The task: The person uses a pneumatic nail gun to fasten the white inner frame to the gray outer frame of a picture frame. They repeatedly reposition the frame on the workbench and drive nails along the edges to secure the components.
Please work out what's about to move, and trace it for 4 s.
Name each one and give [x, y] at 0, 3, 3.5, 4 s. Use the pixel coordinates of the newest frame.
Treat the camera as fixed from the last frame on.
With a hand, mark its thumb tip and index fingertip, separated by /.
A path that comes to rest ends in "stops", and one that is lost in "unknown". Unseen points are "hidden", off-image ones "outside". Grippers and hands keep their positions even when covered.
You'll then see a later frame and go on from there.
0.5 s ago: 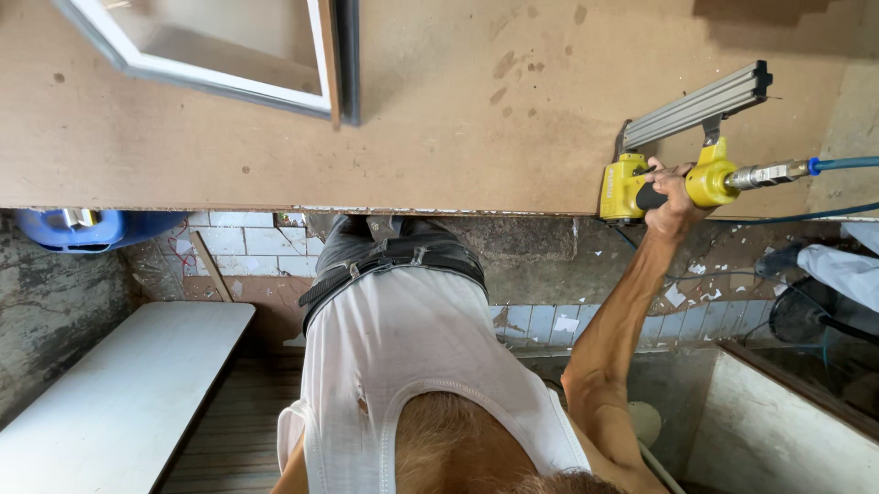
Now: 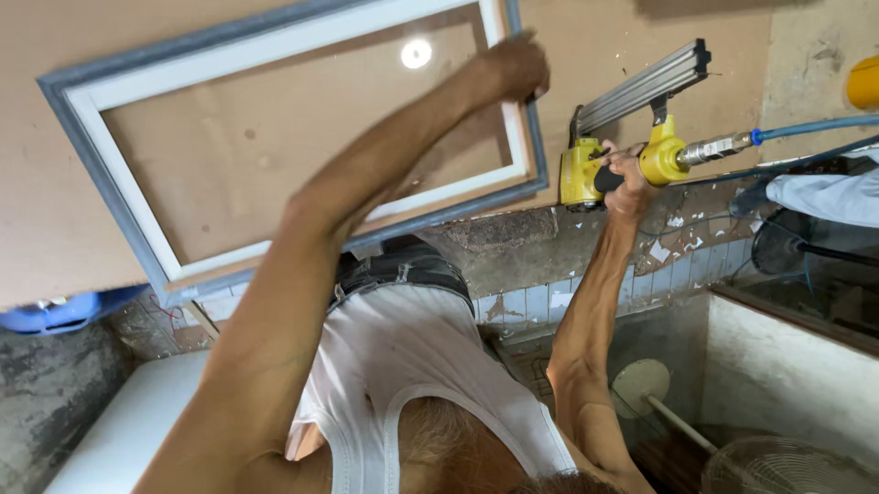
yellow pneumatic nail gun: [628, 154] [640, 134] [639, 129] [627, 125]
right hand: [622, 161]/[628, 160] [642, 139]/[649, 139] [642, 125]/[651, 123] [632, 118]/[645, 119]

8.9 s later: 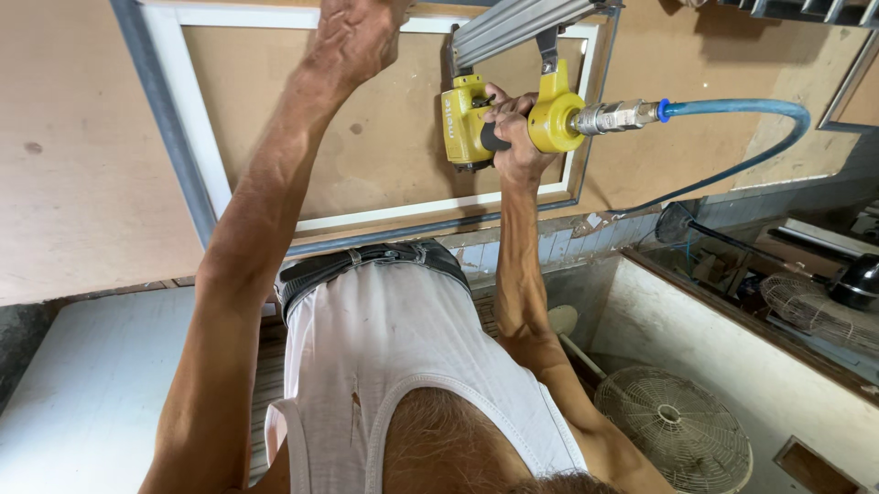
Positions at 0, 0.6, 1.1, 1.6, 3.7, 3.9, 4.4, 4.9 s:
yellow pneumatic nail gun: [511, 113] [503, 109] [470, 118] [380, 106] [479, 73] [621, 121] [642, 139] [641, 134]
gray picture frame with white inner frame: [378, 121] [378, 121] [378, 121] [378, 121] hidden [382, 84] [376, 85] [383, 88]
left hand: [386, 11]/[393, 17] [399, 26]/[421, 3] [374, 14]/[387, 1] [293, 20]/outside unknown
right hand: [507, 118]/[522, 108] [507, 123]/[520, 112] [466, 131]/[477, 125] [384, 116]/[396, 100] [492, 74]/[500, 66] [648, 126]/[648, 127] [666, 149]/[651, 146] [565, 141]/[564, 134]

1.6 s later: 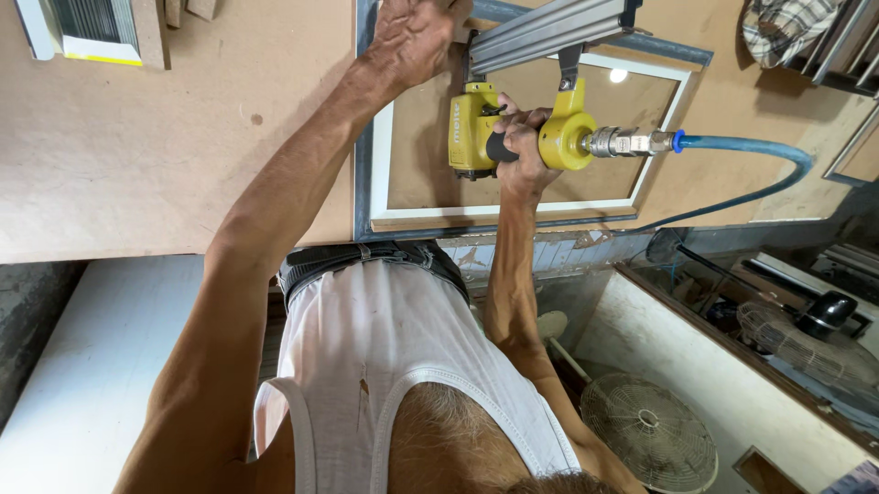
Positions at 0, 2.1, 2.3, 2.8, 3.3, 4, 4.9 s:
yellow pneumatic nail gun: [522, 121] [592, 101] [688, 156] [687, 171] [687, 167] hidden hidden
gray picture frame with white inner frame: [508, 126] hidden [495, 96] [485, 95] [500, 101] [70, 127] outside
right hand: [517, 129]/[534, 117] [603, 104]/[611, 98] [709, 163]/[708, 164] [705, 183]/[692, 178] [619, 164]/[616, 157] outside unknown

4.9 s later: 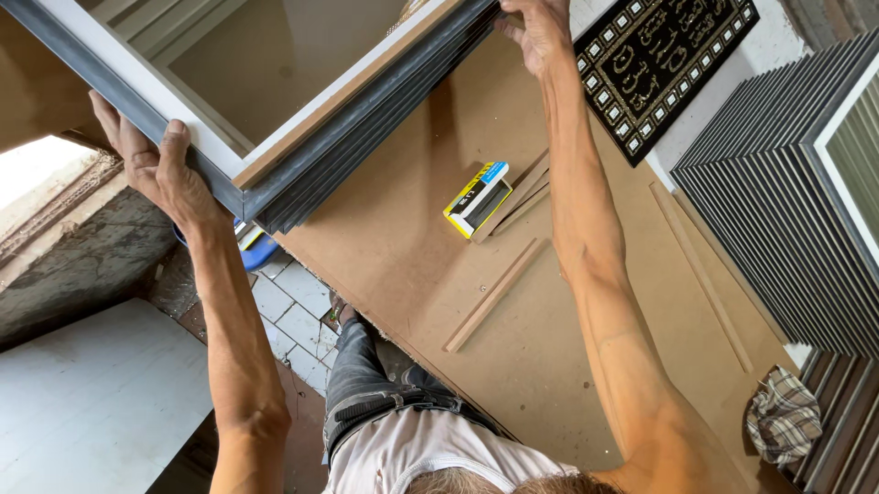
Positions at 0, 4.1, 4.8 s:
long thin wooden strip: [700, 274] hidden [539, 301]

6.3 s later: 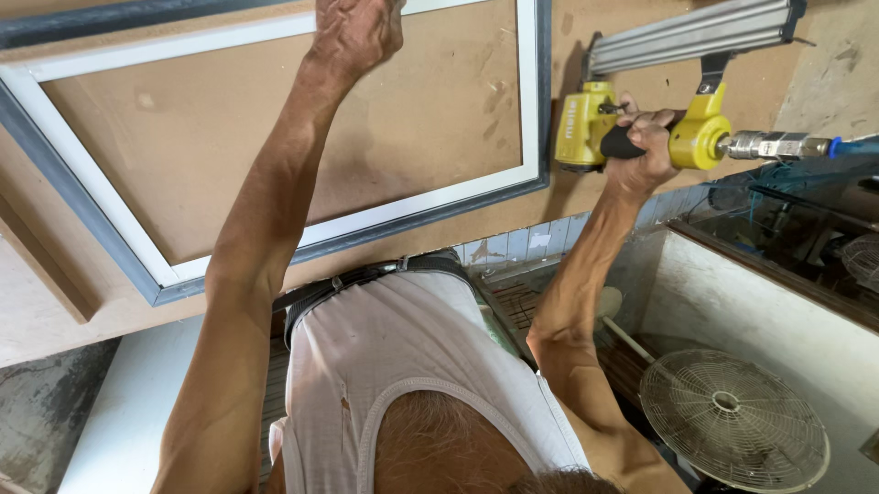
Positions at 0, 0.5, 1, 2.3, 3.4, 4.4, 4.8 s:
yellow pneumatic nail gun: [643, 113] [544, 76] [548, 82] [423, 101] [319, 114] [395, 64] [374, 74]
long thin wooden strip: hidden hidden [290, 26] outside [335, 1] outside outside
short wooden strip: [30, 254] [30, 254] [30, 254] [30, 254] [30, 254] [88, 321] [102, 338]
right hand: [643, 123]/[654, 126] [546, 80]/[553, 78] [547, 89]/[561, 79] [419, 109]/[429, 95] [328, 137]/[336, 109] [396, 86]/[399, 72] [380, 90]/[384, 93]

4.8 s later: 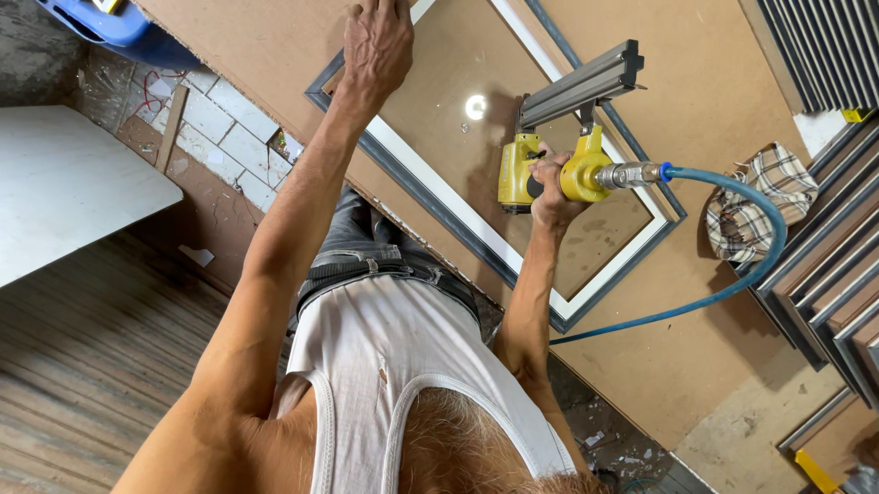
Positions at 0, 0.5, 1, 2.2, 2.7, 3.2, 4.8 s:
yellow pneumatic nail gun: [556, 154] [565, 161] [567, 139] [521, 55] [465, 85] [477, 105] [632, 366]
short wooden strip: [360, 55] [364, 61] [355, 71] hidden [327, 45] [338, 38] [678, 270]
left hand: [396, 28]/outside [399, 51]/[406, 26] [413, 58]/[417, 43] unknown
right hand: [547, 164]/[550, 167] [558, 179]/[565, 176] [568, 160]/[571, 153] [524, 89]/[527, 73] [479, 120]/[481, 110] [489, 141]/[491, 127] [631, 368]/[652, 371]

